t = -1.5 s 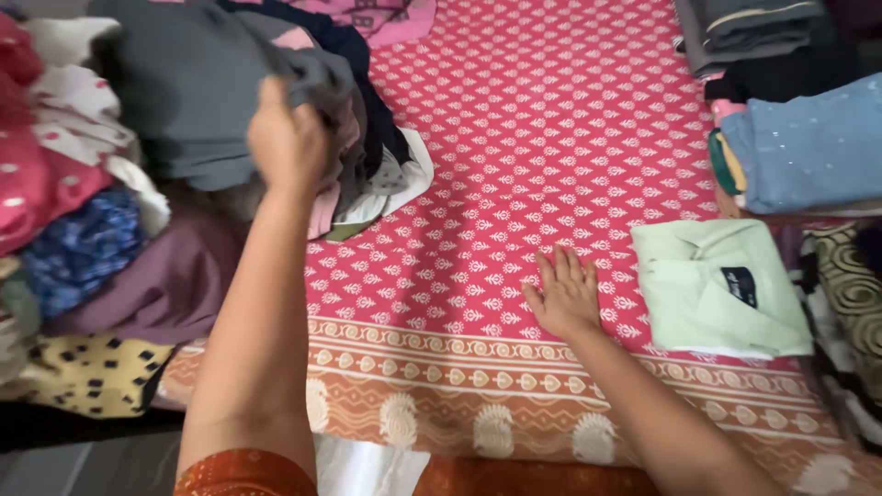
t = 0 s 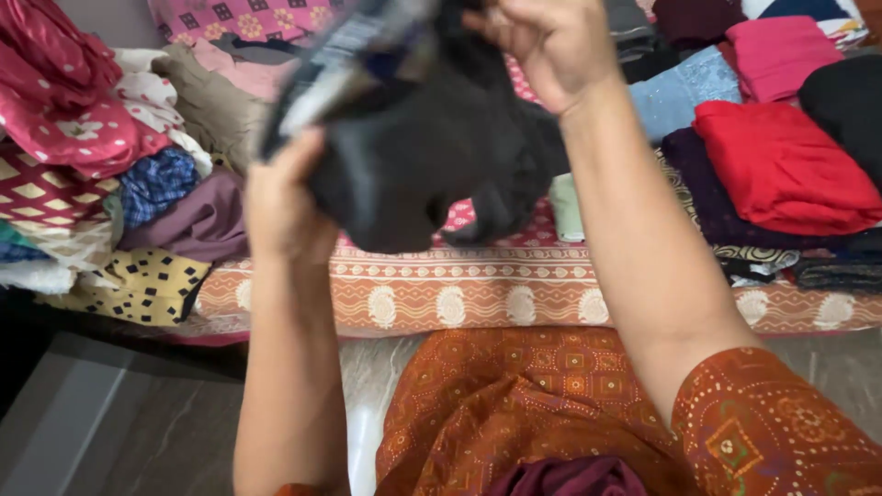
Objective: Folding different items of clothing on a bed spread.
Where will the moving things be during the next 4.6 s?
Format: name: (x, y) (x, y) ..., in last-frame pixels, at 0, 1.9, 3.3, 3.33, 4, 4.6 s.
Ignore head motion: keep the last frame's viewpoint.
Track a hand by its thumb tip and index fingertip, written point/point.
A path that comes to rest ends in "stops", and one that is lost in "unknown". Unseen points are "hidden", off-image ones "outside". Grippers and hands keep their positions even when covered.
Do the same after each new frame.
dark grey long-sleeved garment: (420, 138) (394, 128) (426, 162) (425, 154) (420, 208) (425, 211)
left hand: (323, 142)/(321, 105) (109, 171)/(145, 119) (254, 32)/(234, 18) (277, 43)/(245, 23) (378, 290)/(368, 292) (411, 333)/(396, 345)

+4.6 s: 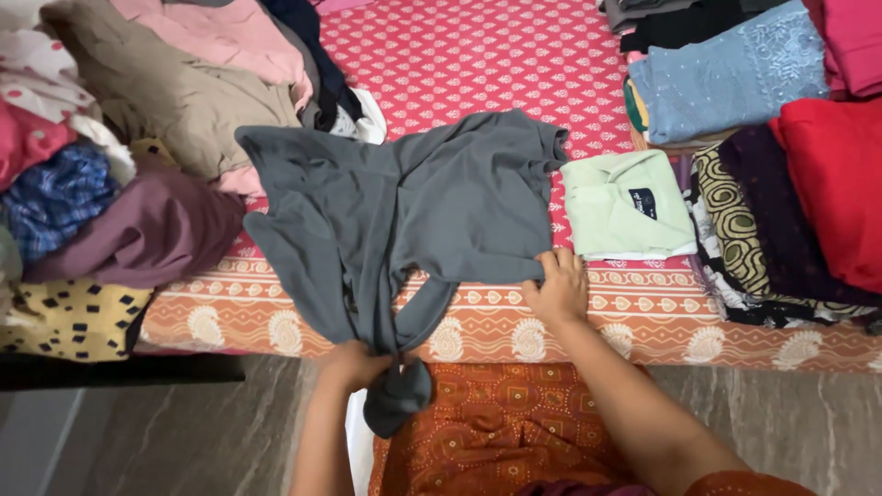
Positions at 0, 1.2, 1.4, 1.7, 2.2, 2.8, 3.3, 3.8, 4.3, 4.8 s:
dark grey long-sleeved garment: (407, 214) (396, 210) (390, 208) (391, 214) (390, 209) (390, 220) (393, 232) (390, 225) (397, 218) (402, 233)
left hand: (389, 358)/(372, 368) (357, 328)/(348, 329) (379, 326)/(377, 325) (348, 331)/(359, 316) (371, 340)/(339, 336) (424, 317)/(424, 306) (456, 454)/(461, 452) (436, 419)/(440, 405) (467, 344)/(448, 328) (569, 400)/(578, 384)
right hand: (531, 280)/(539, 258) (570, 284)/(583, 267) (523, 315)/(532, 278) (613, 252)/(611, 234) (611, 306)/(609, 270) (638, 238)/(650, 222) (568, 317)/(550, 316) (535, 330)/(524, 316) (597, 331)/(588, 310) (607, 371)/(564, 330)

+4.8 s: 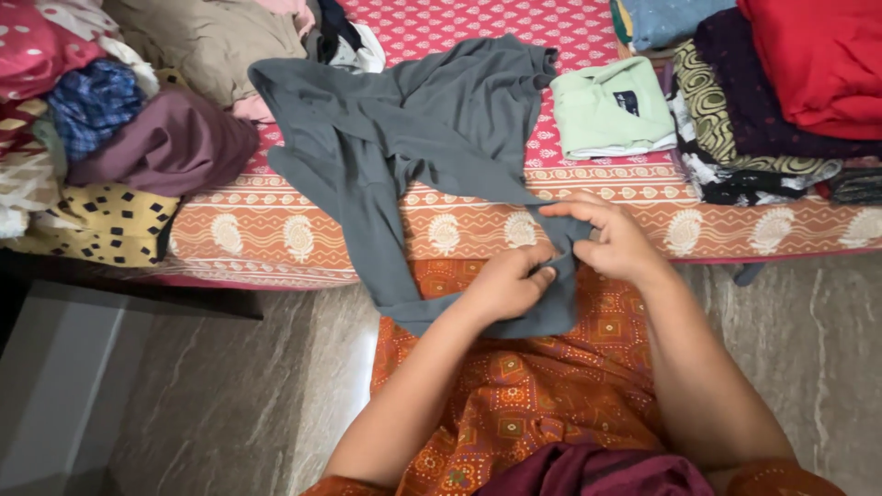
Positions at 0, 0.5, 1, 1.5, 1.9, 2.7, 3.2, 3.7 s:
dark grey long-sleeved garment: (400, 131) (389, 135) (387, 136) (387, 138) (389, 140) (429, 163) (439, 185) (434, 163)
left hand: (552, 275)/(560, 263) (512, 230)/(501, 216) (488, 284)/(492, 272) (544, 232)/(537, 223) (460, 218)/(462, 199) (429, 251)/(421, 246) (338, 216)/(326, 227) (339, 235)/(338, 230)
right hand: (584, 246)/(545, 212) (571, 191)/(576, 191) (613, 159)/(609, 151) (557, 251)/(544, 213) (607, 214)/(609, 199) (736, 133)/(741, 122) (633, 140)/(642, 131) (381, 202)/(376, 193)

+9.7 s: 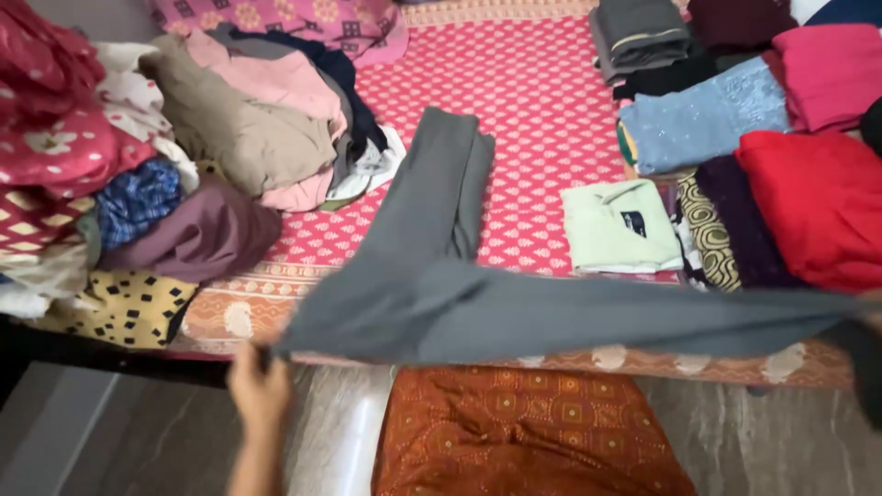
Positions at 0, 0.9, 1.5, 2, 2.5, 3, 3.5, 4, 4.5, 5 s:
dark grey long-sleeved garment: (420, 282) (398, 313) (411, 281) (409, 273) (417, 279) (404, 272) (420, 291) (426, 290) (422, 312) (422, 257)
left hand: (278, 356)/(274, 346) (322, 402)/(309, 383) (408, 280)/(390, 266) (407, 278)/(390, 265) (411, 281)/(391, 266) (424, 298)/(414, 290) (440, 325)/(439, 317) (363, 295)/(343, 286) (333, 366)/(328, 369) (331, 282)/(328, 274)
right hand: (834, 344)/(826, 332) (626, 373)/(623, 358) (457, 252)/(437, 258) (512, 175)/(527, 158) (466, 192)/(482, 183) (447, 166)/(447, 132) (513, 223)/(528, 194) (515, 213)/(536, 199) (498, 196)/(495, 198) (553, 84)/(539, 87)

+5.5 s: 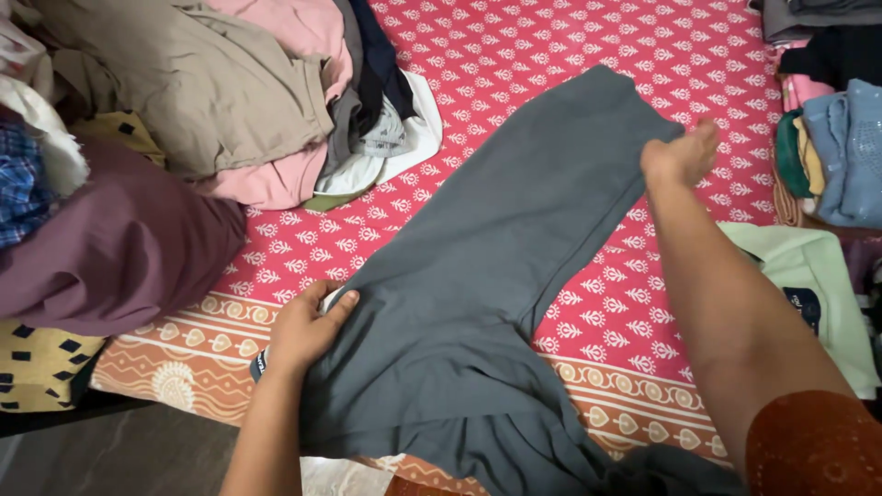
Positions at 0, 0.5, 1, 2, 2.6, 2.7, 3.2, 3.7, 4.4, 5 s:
dark grey long-sleeved garment: (469, 282) (470, 282) (473, 271) (461, 277) (479, 257) (481, 257) (485, 258) (476, 274) (462, 272) (486, 256)
left hand: (355, 297)/(340, 292) (347, 296)/(345, 291) (346, 296)/(315, 259) (522, 406)/(515, 344) (422, 298)/(399, 256) (426, 300)/(400, 255) (443, 306)/(395, 255) (436, 314)/(396, 273) (445, 389)/(432, 363) (461, 332)/(455, 308)
right hand: (656, 141)/(696, 123) (577, 120)/(551, 85) (549, 106)/(553, 44) (594, 129)/(592, 102) (565, 57)/(576, 46) (559, 71)/(579, 63) (532, 89)/(568, 45) (495, 142)/(526, 105) (695, 458)/(706, 423) (673, 412)/(686, 391)

